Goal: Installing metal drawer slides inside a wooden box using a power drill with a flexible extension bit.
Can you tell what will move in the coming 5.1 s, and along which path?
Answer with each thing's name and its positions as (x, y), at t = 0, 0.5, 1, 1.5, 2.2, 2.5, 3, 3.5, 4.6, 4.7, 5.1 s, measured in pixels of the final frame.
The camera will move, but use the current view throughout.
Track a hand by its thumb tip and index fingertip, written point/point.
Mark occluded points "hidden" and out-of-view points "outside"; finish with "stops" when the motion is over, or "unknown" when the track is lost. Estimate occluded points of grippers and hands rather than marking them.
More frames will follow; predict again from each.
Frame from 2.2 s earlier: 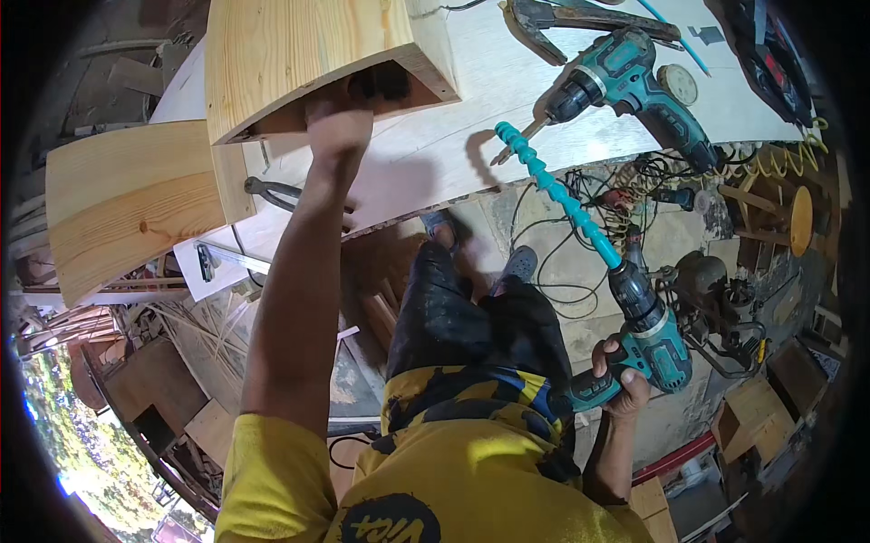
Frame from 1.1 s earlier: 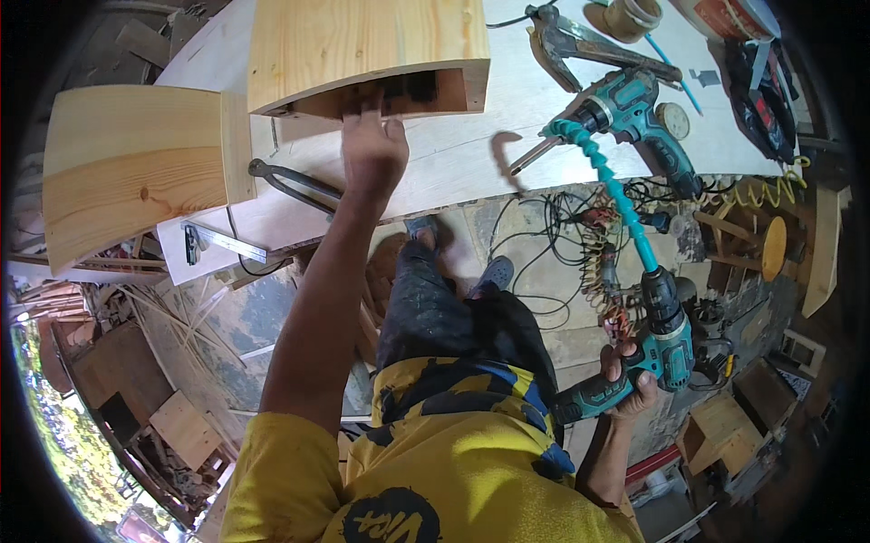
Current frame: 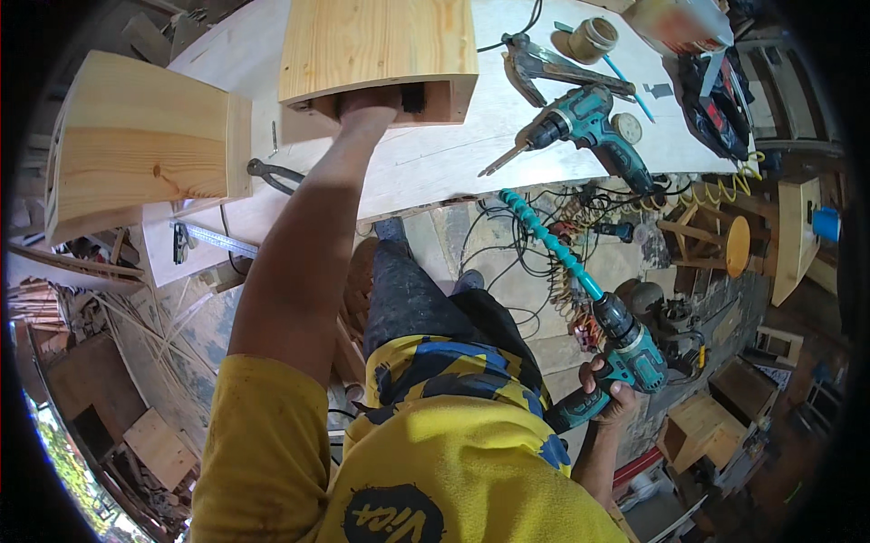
teal cordless drill with flexible extension: (623, 334) (623, 341) (627, 338) (617, 337) (614, 330) (611, 328) (608, 324) (615, 325) (691, 163) (683, 149) (668, 114)
black metal drawer slide: hidden hidden (385, 111) (373, 118) (364, 132) (368, 133) (369, 132) (365, 137) (370, 148) (370, 148) (369, 139)
left hand: (397, 65)/(385, 45) (390, 61)/(387, 53) (376, 87)/(394, 87) (376, 130)/(386, 126) (371, 170)/(355, 146) (358, 175)/(342, 153) (359, 174)/(359, 165) (351, 172)/(349, 166) (344, 242)/(341, 232) (360, 222)/(357, 213) (373, 181)/(379, 187)
right hand: (616, 387)/(610, 342) (615, 391)/(604, 356) (618, 390)/(612, 345) (615, 385)/(607, 336) (611, 380)/(604, 336) (610, 379)/(605, 334) (607, 377)/(602, 331) (612, 379)/(607, 330) (705, 191)/(690, 162) (701, 175)/(686, 148) (683, 121)/(661, 115)

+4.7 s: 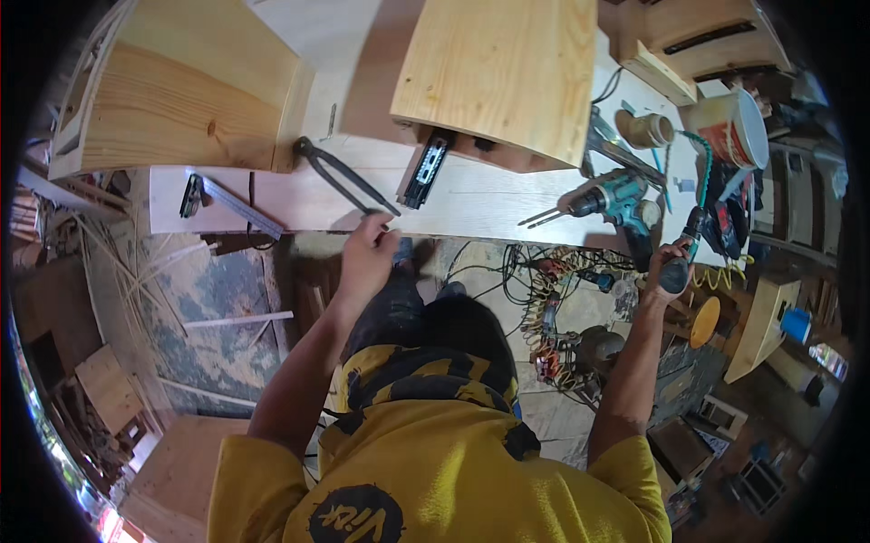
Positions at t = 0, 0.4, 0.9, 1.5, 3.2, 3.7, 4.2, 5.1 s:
teal cordless drill with flexible extension: (688, 239) (685, 204) (646, 202) (646, 202) (646, 202) (646, 202) hidden hidden
black metal drawer slide: (428, 167) (429, 157) (454, 125) (456, 121) hidden hidden (490, 86) (501, 75)
left hand: (394, 231)/(391, 220) (416, 195)/(419, 202) (449, 157)/(451, 160) (447, 152)/(448, 162) (451, 151)/(441, 144) (449, 136)/(450, 131) stops
right hand: (696, 264)/(690, 238) (695, 214)/(679, 203) (635, 250)/(632, 243) (461, 111)/(480, 101) unknown

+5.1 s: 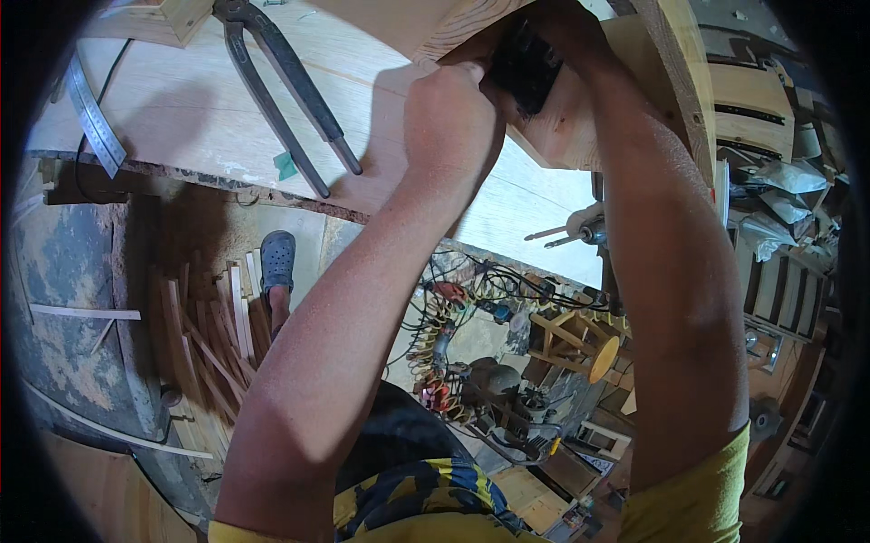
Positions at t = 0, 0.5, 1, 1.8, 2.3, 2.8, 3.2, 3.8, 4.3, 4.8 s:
black metal drawer slide: (513, 57) (514, 55) (512, 53) (514, 52) (491, 55) (499, 56) (500, 57) (495, 58) (501, 60) (507, 48)
left hand: (479, 80)/(476, 82) (482, 79)/(477, 85) (479, 78)/(476, 79) (474, 77)/(476, 83) (480, 108)/(468, 80) (481, 134)/(479, 104) (484, 134)/(483, 107) (480, 131)/(480, 100) (482, 132)/(477, 102) (474, 132)/(473, 99)
right hand: (530, 17)/(539, 16) (531, 10)/(540, 7) (534, 8)/outside (534, 14)/(538, 14) (539, 17)/(538, 9) (532, 45)/(535, 36) (529, 31)/(534, 26) (516, 16)/(524, 16) (515, 19)/(525, 23) (518, 47)/(532, 47)

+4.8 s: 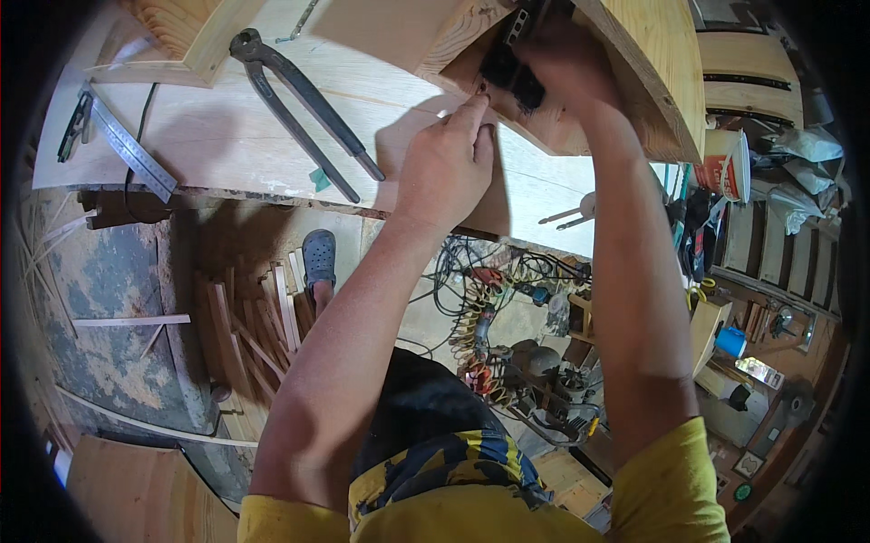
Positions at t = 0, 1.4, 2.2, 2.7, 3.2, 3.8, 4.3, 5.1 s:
teal cordless drill with flexible extension: (691, 217) (691, 217) (691, 217) (691, 217) (691, 217) (691, 217) (691, 217) (674, 232)
black metal drawer slide: (511, 43) (515, 41) (497, 58) (501, 56) (500, 57) (499, 60) (521, 68) (521, 68)
left hand: (486, 130)/(483, 99) (489, 133)/(487, 104) (468, 139)/(483, 103) (465, 136)/(483, 104) (467, 139)/(485, 104) (487, 131)/(490, 105) (383, 342)/(385, 328) (301, 375)/(302, 367)
right hand: (521, 42)/(536, 39) (533, 75)/(533, 50) (511, 3)/outside (513, 2)/outside (513, 4)/outside (518, 23)/(541, 7) (638, 265)/(659, 243) (639, 249)/(643, 246)

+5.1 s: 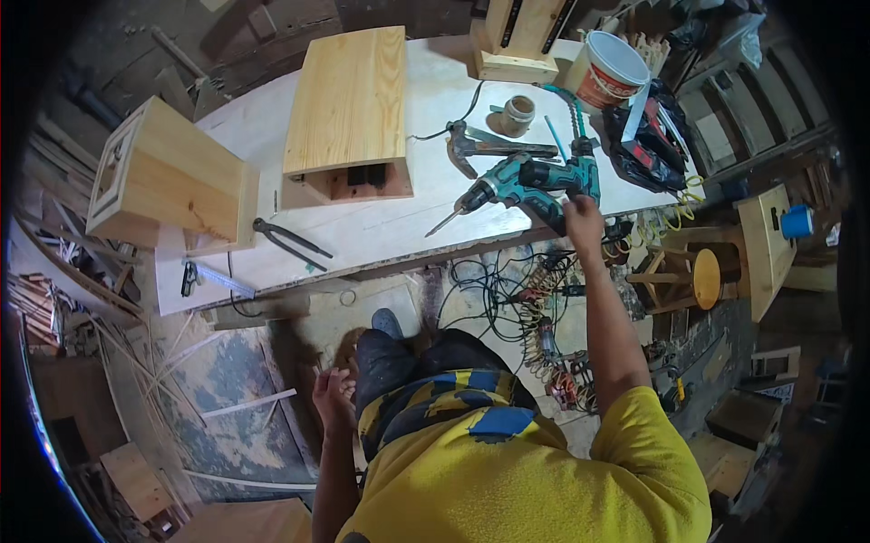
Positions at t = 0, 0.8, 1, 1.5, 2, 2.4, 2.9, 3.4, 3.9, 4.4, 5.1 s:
teal cordless drill with flexible extension: (578, 171) (597, 163) (597, 175) (625, 265) (602, 311) (596, 299) (602, 291) (607, 295) (620, 312) (582, 322) (536, 331)
left hand: (337, 371)/(339, 368) (312, 373)/(315, 373) (316, 359)/(319, 359) (397, 217)/(403, 215) (442, 132)/(445, 133) (435, 130)/(444, 130) (440, 132)/(451, 130) (444, 133)/(455, 132) (442, 159)/(447, 161) (403, 198)/(410, 200) (355, 255)/(360, 250)
right hand: (568, 205)/(578, 199) (592, 169)/(584, 169) (606, 189)/(599, 188) (629, 318)/(612, 303) (595, 388)/(579, 363) (596, 371)/(578, 349) (604, 364)/(585, 338) (604, 367)/(585, 343) (584, 381)/(599, 354) (566, 386)/(584, 358) (549, 380)/(558, 343)

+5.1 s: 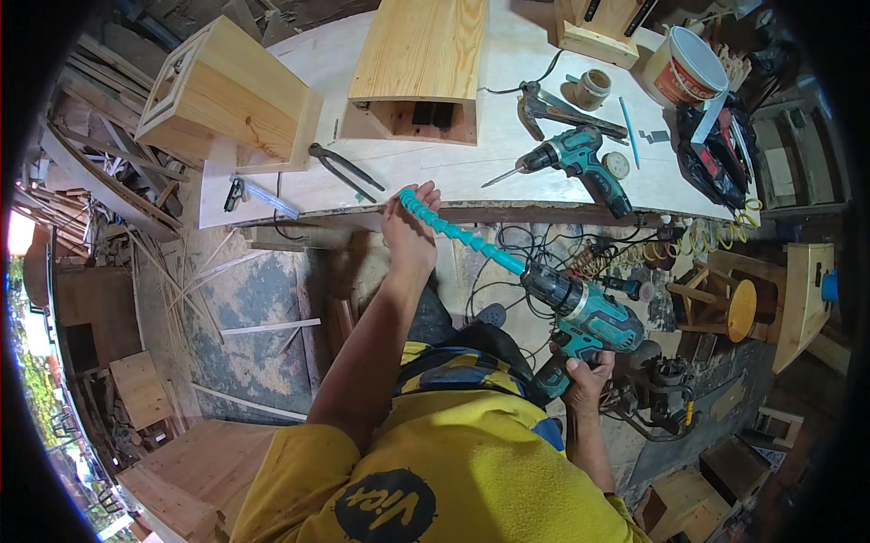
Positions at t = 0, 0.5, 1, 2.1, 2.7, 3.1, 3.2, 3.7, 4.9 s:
teal cordless drill with flexible extension: (574, 301) (544, 275) (513, 271) (500, 288) (495, 285) (497, 277) (496, 272) (508, 260) (526, 239)
left hand: (408, 190)/(414, 187) (411, 179)/(414, 171) (398, 185)/(399, 175) (389, 243)/(389, 235) (386, 244)/(386, 234) (390, 248)/(389, 239) (388, 245)/(387, 240) (392, 240)/(389, 235) (397, 195)/(402, 178)
right hand: (574, 357)/(591, 322) (540, 327)/(558, 294) (510, 325)/(525, 298) (512, 339)/(513, 314) (512, 338)/(509, 314) (519, 328)/(516, 304) (520, 325)/(516, 300) (530, 318)/(526, 283) (548, 317)/(534, 291)

